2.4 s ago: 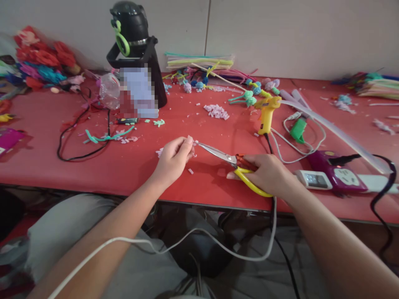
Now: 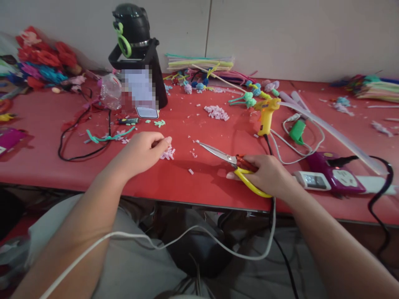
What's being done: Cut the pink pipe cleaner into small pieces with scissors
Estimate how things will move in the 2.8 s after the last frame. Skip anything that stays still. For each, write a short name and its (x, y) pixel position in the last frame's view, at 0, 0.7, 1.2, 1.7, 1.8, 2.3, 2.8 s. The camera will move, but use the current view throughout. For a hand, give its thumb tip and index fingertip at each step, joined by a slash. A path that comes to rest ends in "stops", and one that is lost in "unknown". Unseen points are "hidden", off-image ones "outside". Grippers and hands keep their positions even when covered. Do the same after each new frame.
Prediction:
yellow-handled scissors: (236, 162) (235, 163) (239, 148) (233, 149) (231, 149) (236, 145) (235, 146)
short pink pipe cleaner piece: (191, 172) (203, 167) (213, 164) (215, 169) (215, 169) (217, 166) (215, 165)
left hand: (172, 141)/(156, 153) (189, 170)/(188, 172) (213, 167)/(209, 158) (216, 173)/(211, 163) (215, 173)/(211, 163) (212, 172)/(209, 171) (211, 168)/(211, 170)
right hand: (226, 176)/(251, 175) (226, 175)/(250, 175) (222, 163)/(235, 166) (214, 167)/(229, 167) (213, 167)/(228, 167) (216, 163)/(233, 164) (214, 163)/(232, 164)

